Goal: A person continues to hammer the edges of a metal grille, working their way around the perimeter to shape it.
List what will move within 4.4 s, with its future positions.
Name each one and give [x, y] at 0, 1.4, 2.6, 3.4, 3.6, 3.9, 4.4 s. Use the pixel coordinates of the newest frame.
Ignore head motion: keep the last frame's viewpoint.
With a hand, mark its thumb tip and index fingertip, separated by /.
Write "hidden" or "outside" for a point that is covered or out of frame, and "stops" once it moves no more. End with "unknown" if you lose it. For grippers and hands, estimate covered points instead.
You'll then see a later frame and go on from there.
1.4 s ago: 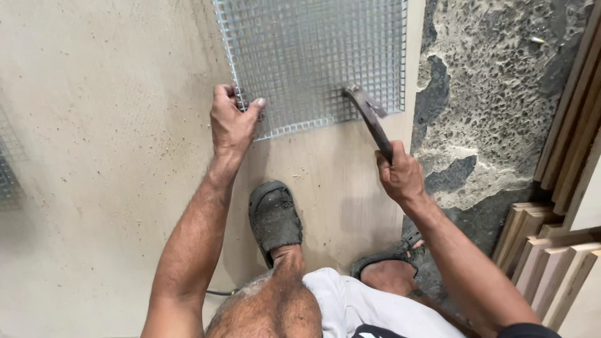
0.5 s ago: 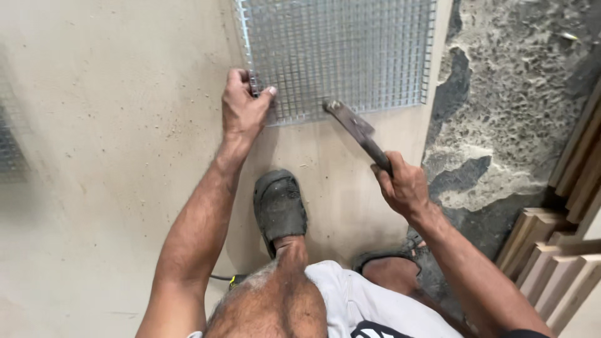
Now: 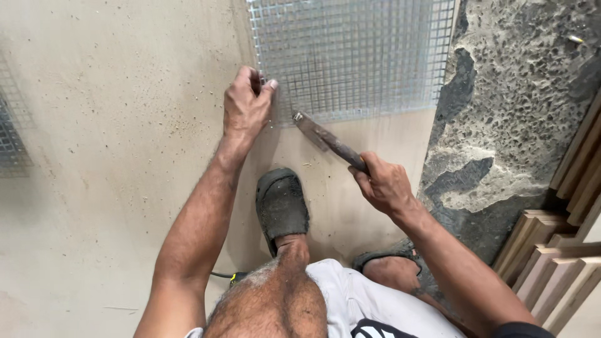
perforated metal grille: [351, 45] [355, 33] [356, 6] [319, 8] outside outside outside
claw hammer: [342, 150] [322, 62] [310, 3] outside outside outside outside
left hand: [272, 88]/[263, 84] [272, 96]/[269, 104] [270, 95]/[269, 118] [262, 98]/[262, 104] [266, 95]/[267, 111] [263, 94]/[267, 109] [247, 98]/[260, 101]
right hand: [356, 173]/[363, 168] [338, 103]/[348, 97] [322, 40]/[335, 40] outside outside outside outside

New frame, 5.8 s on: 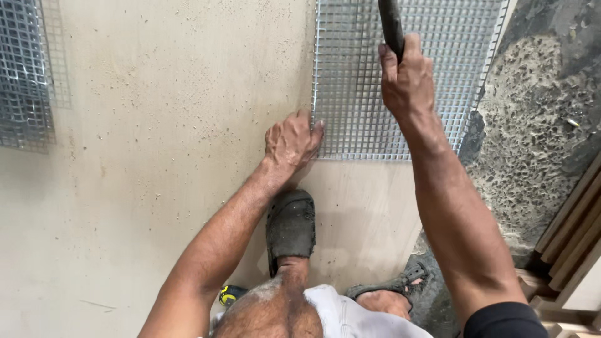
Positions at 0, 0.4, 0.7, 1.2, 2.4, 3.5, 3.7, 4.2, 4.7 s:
perforated metal grille: [376, 66] [372, 67] [391, 61] [380, 68] [405, 81] [401, 96] [401, 99] [399, 99] [397, 106]
claw hammer: [391, 23] [393, 28] [410, 43] [389, 47] [385, 94] [370, 149] [369, 154] [365, 181] [387, 183]
left hand: [306, 124]/[320, 132] [320, 127]/[306, 116] [325, 126]/[308, 130] [323, 127]/[307, 131] [324, 129]/[309, 134] [312, 130]/[307, 137] [312, 134]/[307, 136] [308, 132]/[303, 136] [316, 128]/[307, 133]
right hand: [385, 50]/[395, 59] [383, 60]/[391, 66] [399, 73]/[407, 79] [386, 82]/[395, 88] [378, 132]/[389, 132] [375, 180]/[387, 180] [373, 183]/[384, 184] [378, 208]/[385, 203] [394, 212]/[404, 209]

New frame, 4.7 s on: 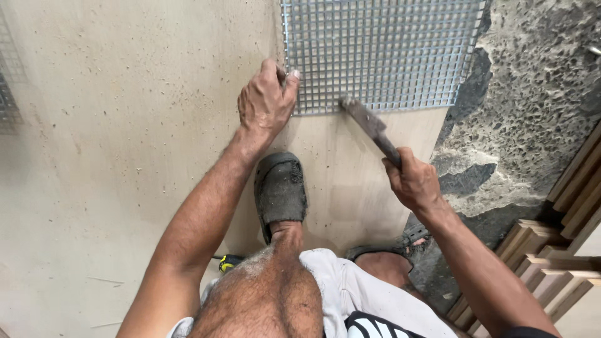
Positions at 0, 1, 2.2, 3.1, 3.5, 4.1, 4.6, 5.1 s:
perforated metal grille: [380, 41] [373, 44] [366, 44] [372, 27] [390, 38] [383, 54] [382, 64] [381, 64]
claw hammer: [379, 137] [393, 130] [388, 63] outside outside [402, 45] [413, 25] outside
left hand: [291, 78]/[282, 85] [308, 85]/[280, 94] [298, 101]/[277, 110] [305, 115]/[291, 119] [319, 146]/[308, 142] [322, 185]/[310, 173] [318, 189]/[307, 182] [316, 191]/[309, 184]
right hand: [387, 167]/[399, 164] [399, 160]/[409, 152] [388, 104]/[401, 101] [390, 25]/[408, 29] [415, 33]/[418, 42] [395, 90]/[405, 94] [401, 76]/[410, 83] [396, 33]/[401, 45]

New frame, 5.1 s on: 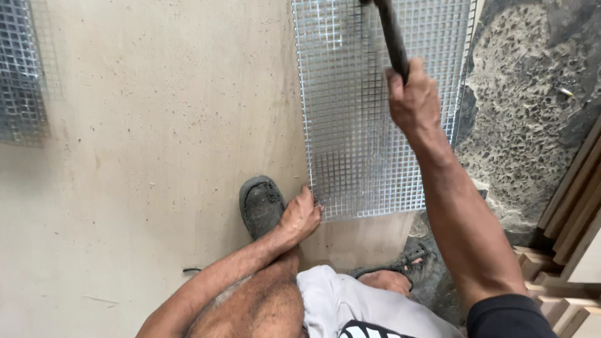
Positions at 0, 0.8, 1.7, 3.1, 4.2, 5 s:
perforated metal grille: [380, 98] [382, 88] [387, 77] [385, 81] [379, 81] [382, 85]
claw hammer: [394, 41] outside outside outside [417, 0] [410, 47]
left hand: [319, 210]/[313, 204] [318, 211]/[312, 203] [319, 212]/[313, 203] [318, 211]/[313, 203] [320, 202]/[309, 200] [317, 196]/[312, 186]
right hand: [395, 73]/[398, 82] [399, 7]/[404, 11] outside outside [412, 34]/[416, 40] [399, 85]/[408, 89]

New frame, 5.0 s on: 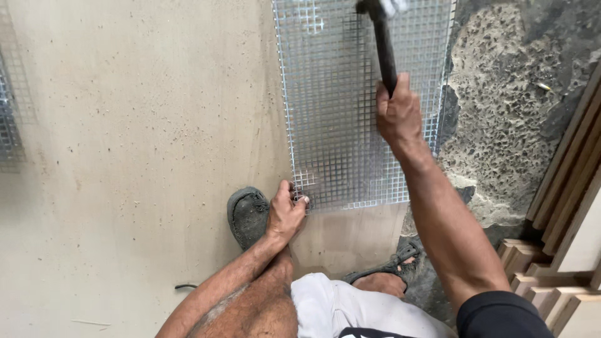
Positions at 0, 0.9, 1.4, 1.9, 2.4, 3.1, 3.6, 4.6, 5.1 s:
perforated metal grille: [362, 90] [360, 86] [359, 83] [358, 81] [359, 70] [352, 78] [352, 73] [347, 78] [345, 82]
claw hammer: [385, 53] [384, 67] [406, 77] [392, 91] [382, 119] [386, 148] [389, 104] [412, 31] outside
left hand: [305, 204]/[299, 195] [301, 184]/[295, 174] [298, 169]/[292, 158] [293, 157]/[286, 147] [290, 146]/[284, 136] [281, 137]/[274, 125] [280, 146]/[274, 133] [284, 170]/[275, 165] [282, 181]/[271, 178]
right hand: [377, 91]/[387, 94] [381, 106]/[389, 110] [391, 111]/[398, 116] [386, 128]/[394, 134] [381, 153]/[390, 155] [386, 181]/[395, 184] [391, 137]/[396, 144] [399, 53]/[404, 58] [393, 1]/[395, 9]

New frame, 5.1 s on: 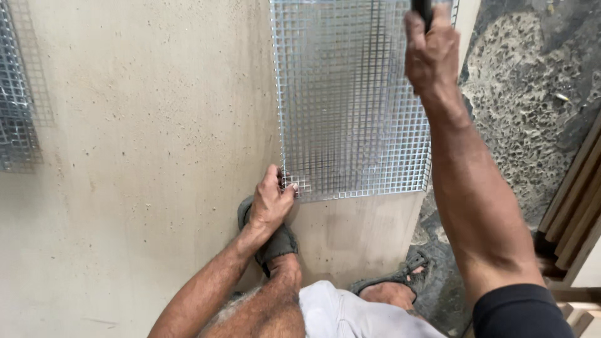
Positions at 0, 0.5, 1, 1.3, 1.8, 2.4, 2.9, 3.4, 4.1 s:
perforated metal grille: [361, 92] [359, 85] [359, 93] [359, 93] [356, 90] [361, 88] [369, 73] [548, 29] hidden
claw hammer: [422, 9] outside [435, 44] [436, 57] [452, 91] [435, 137] [408, 197] [374, 234] [385, 256]
left hand: [294, 190]/[283, 187] [293, 195]/[282, 191] [296, 190]/[286, 185] [295, 188]/[285, 183] [294, 177]/[288, 167] [294, 163]/[287, 153] [298, 149]/[290, 134] [318, 112]/[312, 47] unknown
right hand: [415, 15]/[416, 22] outside [421, 67]/[427, 68] [423, 80]/[426, 83] [424, 117]/[432, 125] [415, 166]/[423, 169] [407, 227]/[411, 234] [380, 243]/[398, 236] outside

